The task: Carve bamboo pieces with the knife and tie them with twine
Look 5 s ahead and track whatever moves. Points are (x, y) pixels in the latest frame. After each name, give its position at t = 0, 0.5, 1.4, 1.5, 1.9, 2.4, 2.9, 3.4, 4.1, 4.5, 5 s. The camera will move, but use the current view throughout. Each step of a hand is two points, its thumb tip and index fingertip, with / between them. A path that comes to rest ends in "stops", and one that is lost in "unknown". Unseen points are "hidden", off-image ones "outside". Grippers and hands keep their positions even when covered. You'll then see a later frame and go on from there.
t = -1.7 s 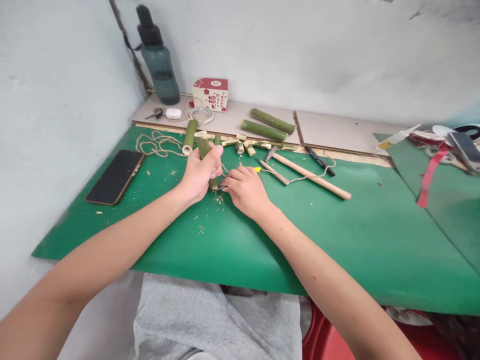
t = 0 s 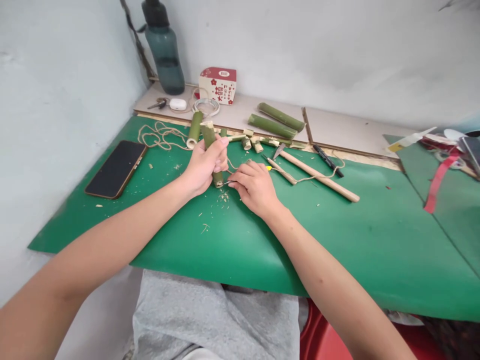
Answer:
green bamboo tube with carved end: (213, 155) (214, 155) (209, 155) (210, 156) (207, 160) (208, 166) (215, 171) (220, 166) (208, 142) (217, 151) (221, 148)
black and yellow craft knife: (247, 176) (247, 177) (259, 172) (262, 167) (257, 174) (264, 171) (261, 174) (267, 172) (264, 171) (252, 179) (255, 172)
left hand: (237, 135)/(219, 150) (237, 135)/(220, 149) (211, 129)/(210, 143) (212, 129)/(211, 143) (217, 124)/(211, 150) (190, 114)/(217, 147) (211, 123)/(226, 152) (215, 138)/(226, 141) (210, 136)/(207, 124) (229, 139)/(225, 140) (227, 132)/(222, 130)
right hand: (229, 180)/(228, 182) (228, 182)/(227, 183) (246, 169)/(241, 169) (254, 167)/(249, 165) (249, 175)/(244, 173) (254, 173)/(252, 169) (253, 175)/(251, 170) (256, 172)/(255, 168) (251, 168)/(247, 167) (242, 177)/(235, 179) (242, 176)/(236, 177)

